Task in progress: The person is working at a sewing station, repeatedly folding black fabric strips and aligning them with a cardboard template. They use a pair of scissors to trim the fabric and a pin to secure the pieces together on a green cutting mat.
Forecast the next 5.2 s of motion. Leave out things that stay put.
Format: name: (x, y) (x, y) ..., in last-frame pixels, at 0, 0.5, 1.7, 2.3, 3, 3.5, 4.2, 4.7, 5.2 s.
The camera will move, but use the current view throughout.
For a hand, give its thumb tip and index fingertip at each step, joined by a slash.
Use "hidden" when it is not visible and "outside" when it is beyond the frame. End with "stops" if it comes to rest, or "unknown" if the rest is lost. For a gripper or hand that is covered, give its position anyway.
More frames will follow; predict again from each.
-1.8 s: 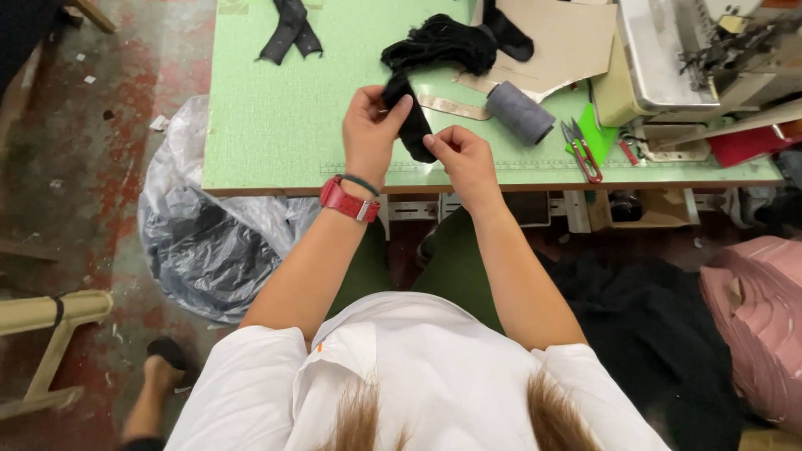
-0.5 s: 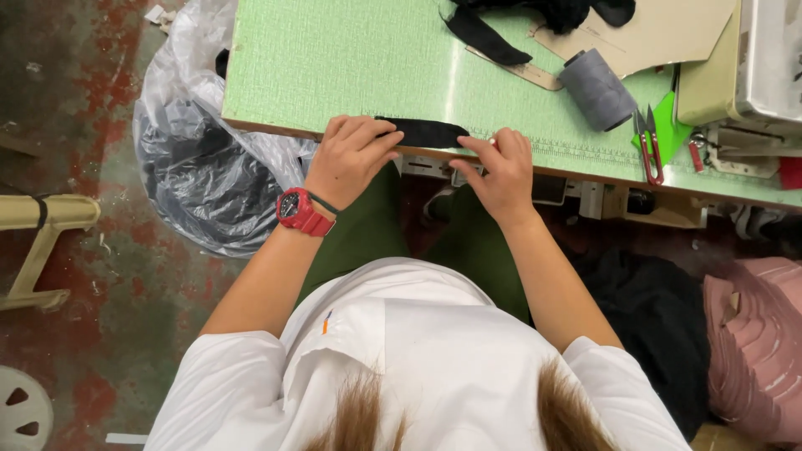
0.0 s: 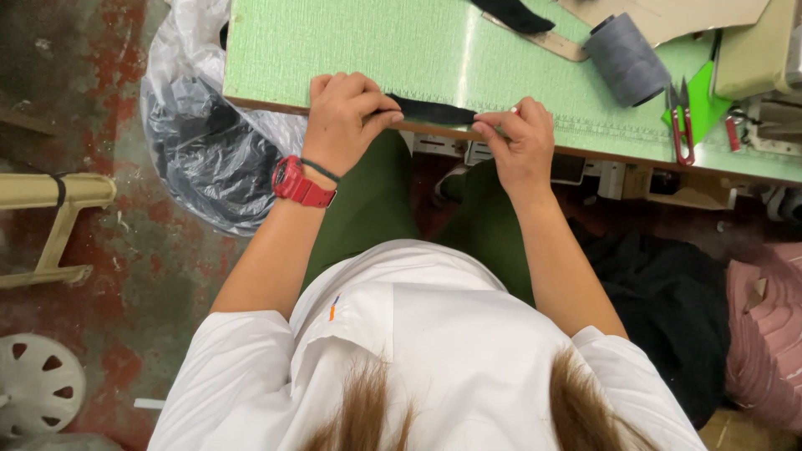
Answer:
black fabric strip: (430, 111) (431, 109) (459, 124) (489, 145) (482, 111) (473, 104) (469, 97) (462, 94) (455, 96)
left hand: (402, 113)/(395, 111) (404, 101)/(388, 105) (440, 104)/(428, 112) (491, 120)/(486, 114) (488, 83)/(474, 81) (481, 74)/(469, 73) (431, 79)/(426, 83) (438, 106)/(467, 98) (466, 135)/(469, 99)
right hand: (475, 123)/(478, 119) (481, 118)/(487, 124) (491, 139)/(495, 140) (492, 176)/(491, 187) (488, 156)/(485, 167) (482, 149)/(479, 162) (512, 110)/(516, 127) (503, 94)/(521, 99) (549, 58)/(566, 44)

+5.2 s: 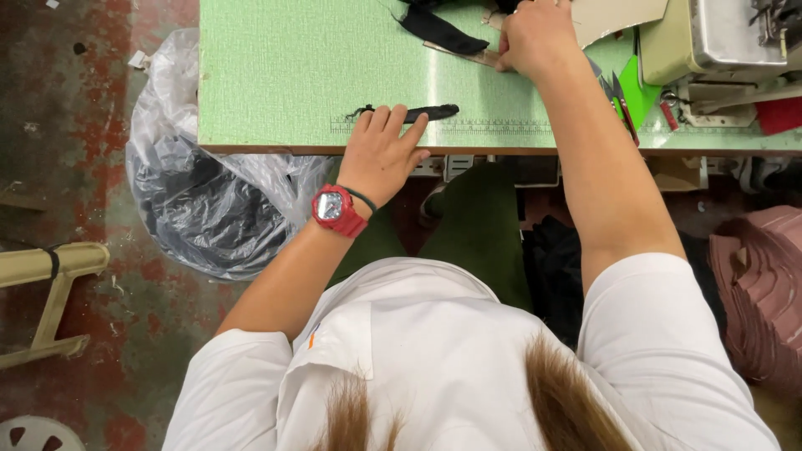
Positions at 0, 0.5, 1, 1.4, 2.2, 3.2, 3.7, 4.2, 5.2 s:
narrow cardboard template: (474, 55) (499, 49) (432, 52) (409, 105) (404, 107) (401, 103) (399, 106) (424, 100) (427, 100)
small red marking pencil: hidden hidden hidden hidden hidden hidden (455, 75) (481, 79) (485, 72)
left hand: (426, 147)/(422, 115) (426, 155)/(422, 118) (429, 160)/(424, 114) (432, 158)/(426, 114) (421, 139)/(417, 131) (427, 151)/(414, 122) (428, 147)/(410, 124) (422, 112)/(421, 100) (411, 105)/(425, 99)
right hand: (494, 71)/(506, 57) (501, 59)/(519, 50) (468, 76)/(469, 67) (432, 114)/(436, 102) (432, 118)/(440, 101) (433, 112)/(442, 105) (433, 99)/(447, 99) (451, 101)/(449, 97) (453, 103)/(452, 99)

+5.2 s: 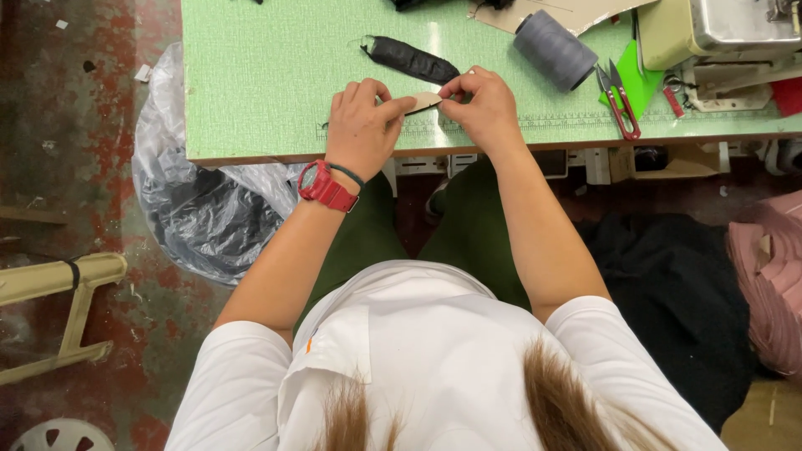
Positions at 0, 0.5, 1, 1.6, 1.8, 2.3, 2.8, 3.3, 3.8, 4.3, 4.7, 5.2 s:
black fabric strip: (410, 113) (411, 113) (402, 115) (400, 111) (396, 112) (387, 113) (370, 121) (354, 128) (338, 136) stops
narrow cardboard template: (414, 104) (406, 105) (405, 105) (405, 103) (404, 104) (401, 104) (392, 107) (396, 104) (391, 115) (370, 119) (380, 105) (380, 110)
small red marking pencil: (471, 73) (468, 75) (486, 82) (460, 78) (456, 82) (443, 85) (429, 98) (424, 103) (404, 76) (403, 76) (418, 65) (377, 93)
left hand: (396, 111)/(411, 104) (390, 115)/(410, 112) (382, 116)/(408, 110) (387, 121)/(417, 102) (383, 123)/(417, 101) (387, 123)/(416, 99) (383, 125)/(417, 97) (385, 125)/(414, 102) (381, 119)/(386, 115) (345, 128)/(332, 140) (338, 101)/(337, 113) (347, 102)/(344, 119)
right hand: (441, 105)/(440, 101) (442, 103)/(440, 101) (474, 92)/(464, 73) (444, 79)/(433, 74) (444, 83)/(432, 70) (439, 82)/(433, 82) (426, 94)/(429, 96) (428, 95)/(429, 98) (404, 67)/(403, 77) (404, 66)/(403, 74) (419, 53)/(419, 62) (372, 90)/(375, 93)

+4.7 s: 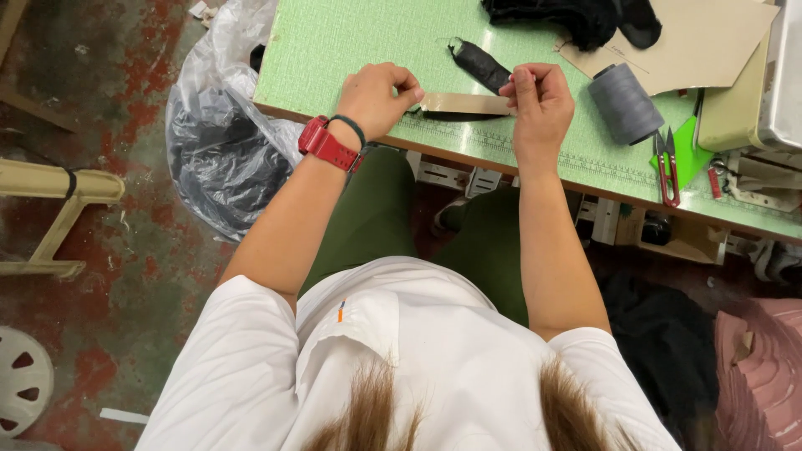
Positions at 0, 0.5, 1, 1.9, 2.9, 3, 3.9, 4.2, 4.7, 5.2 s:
black fabric strip: (461, 116) (461, 116) hidden hidden (476, 121) (479, 118) (475, 122) (475, 121) (448, 118) (434, 115)
narrow cardboard template: (466, 104) (458, 110) (470, 115) (493, 113) (534, 43) (539, 48) (542, 57) stops
small red marking pencil: (514, 78) (464, 93) (431, 107) hidden hidden hidden hidden (512, 98) hidden hidden
left hand: (422, 89)/(416, 100) (426, 93)/(417, 108) (422, 95)/(416, 112) (429, 97)/(416, 108) (450, 95)/(440, 89) (447, 112)/(437, 102) (448, 109)/(437, 108) (449, 121)/(446, 98) (435, 162)/(440, 125) (428, 162)/(438, 127)
right hand: (520, 67)/(515, 75) (461, 88)/(461, 92) (430, 102)/(435, 109) (421, 110)/(434, 117) (526, 48)/(540, 64) (532, 49)/(551, 65) (490, 122)/(504, 129) (495, 98)/(509, 110) (450, 102)/(463, 120) (440, 107)/(469, 126)

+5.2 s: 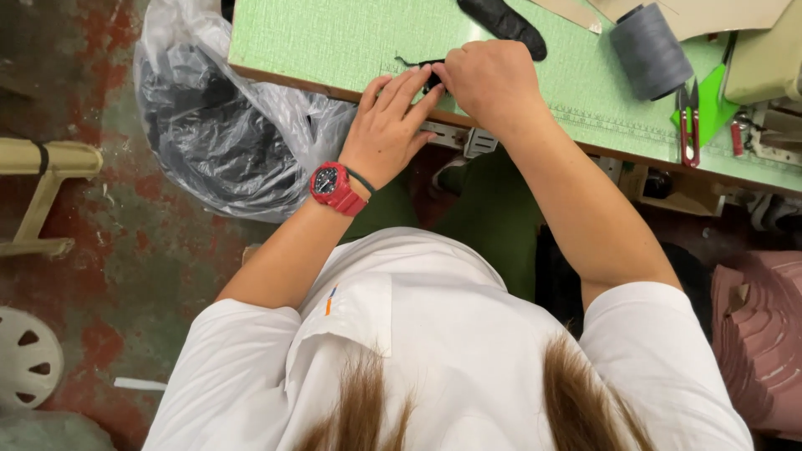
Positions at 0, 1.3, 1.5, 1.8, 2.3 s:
black fabric strip: (436, 75) (465, 79) (464, 78) (474, 74) (474, 74)
left hand: (429, 128)/(440, 89) (448, 132)/(465, 91) (448, 132)/(467, 90) (451, 85)/(447, 45) (462, 45)/(458, 36)
right hand: (440, 64)/(473, 85) (491, 80)/(483, 78) (489, 84)/(489, 82) (588, 35)/(584, 37) (574, 49)/(575, 42)

